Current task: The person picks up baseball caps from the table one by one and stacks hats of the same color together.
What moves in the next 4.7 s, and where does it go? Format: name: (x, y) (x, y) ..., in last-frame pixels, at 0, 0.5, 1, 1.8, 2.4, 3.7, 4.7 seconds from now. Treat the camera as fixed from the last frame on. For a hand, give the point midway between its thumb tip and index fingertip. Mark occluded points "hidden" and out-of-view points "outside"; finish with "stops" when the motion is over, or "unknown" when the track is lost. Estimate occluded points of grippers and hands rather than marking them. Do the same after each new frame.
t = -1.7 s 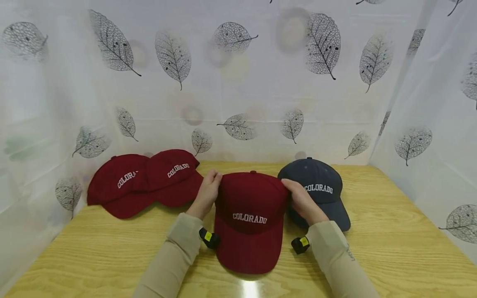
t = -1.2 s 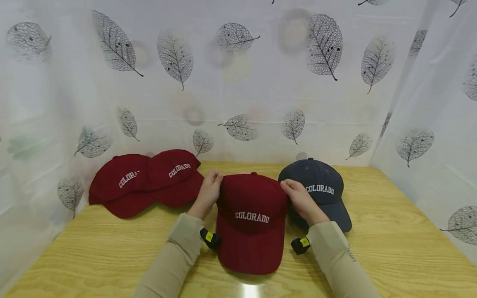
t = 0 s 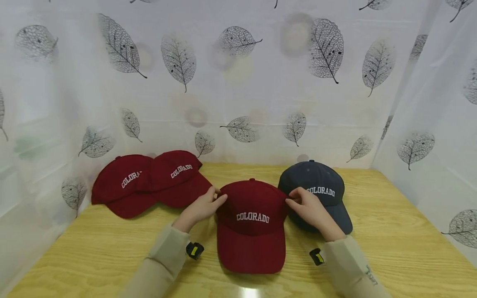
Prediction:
red Colorado baseball cap: (252, 223) (253, 226) (249, 214) (249, 209) (249, 210) (247, 215) (247, 215)
red Colorado baseball cap: (177, 178) (177, 178) (177, 178) (177, 178) (177, 178) (179, 175) (185, 169)
left hand: (224, 196) (225, 220) (223, 213) (223, 214) (221, 213) (191, 199) (177, 170)
right hand: (288, 201) (279, 232) (273, 226) (272, 222) stops

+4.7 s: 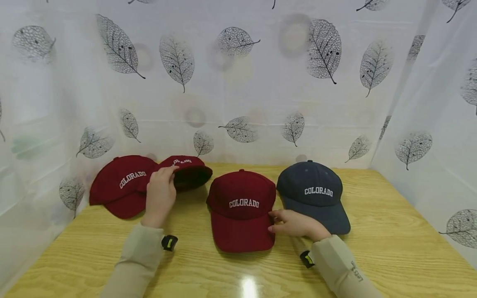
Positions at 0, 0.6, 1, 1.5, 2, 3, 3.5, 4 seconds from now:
red Colorado baseball cap: (183, 170) (204, 150) (230, 165) (244, 172) (244, 183) (244, 198) (243, 205) (242, 208)
left hand: (175, 171) (181, 164) (195, 174) (226, 178) (242, 197) (242, 228) (239, 237) (237, 241)

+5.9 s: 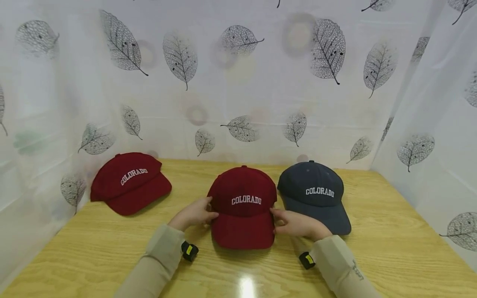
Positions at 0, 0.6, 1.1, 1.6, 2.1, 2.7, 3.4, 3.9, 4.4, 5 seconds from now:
left hand: (214, 206) (214, 201) (213, 201) (212, 218) (212, 210) (216, 211) (214, 217) (214, 221) (212, 220) (191, 198)

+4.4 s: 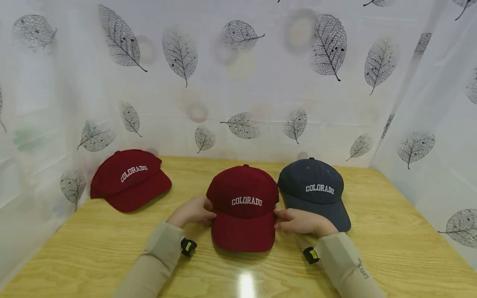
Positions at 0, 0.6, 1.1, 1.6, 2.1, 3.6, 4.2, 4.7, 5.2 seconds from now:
red Colorado baseball cap: (130, 180) (130, 180) (130, 180) (130, 179) (130, 177) (134, 168) (182, 166) (196, 152) (213, 156)
left hand: (212, 217) (191, 195) (171, 191) (158, 190) (153, 191) (145, 171) (163, 160) (175, 158) (184, 170)

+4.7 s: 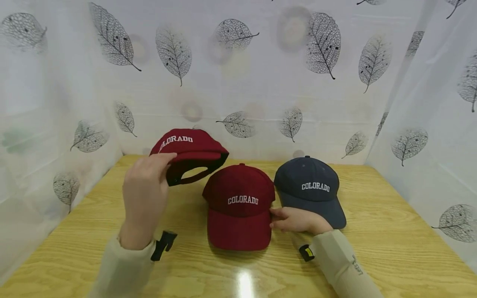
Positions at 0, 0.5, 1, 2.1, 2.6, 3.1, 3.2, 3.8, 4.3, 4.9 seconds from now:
red Colorado baseball cap: (190, 151) (207, 155) (234, 159) (240, 179) (240, 189) (240, 199) (240, 199) (239, 205) stops
left hand: (169, 158) (178, 170) (210, 168) (246, 195) (241, 217) (244, 232) (243, 233) (241, 242) (235, 235) (213, 203)

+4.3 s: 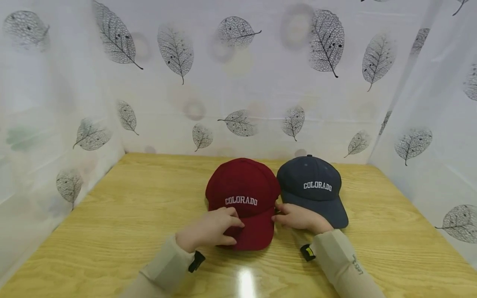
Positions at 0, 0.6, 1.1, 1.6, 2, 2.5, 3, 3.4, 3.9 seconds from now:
left hand: (236, 234) (215, 201) (211, 201) (220, 191) (229, 191) (230, 186) (231, 192) (228, 191) unknown
right hand: (271, 212) (272, 210) (269, 218) (266, 193) (255, 185) (251, 186) (251, 189) (254, 189) unknown

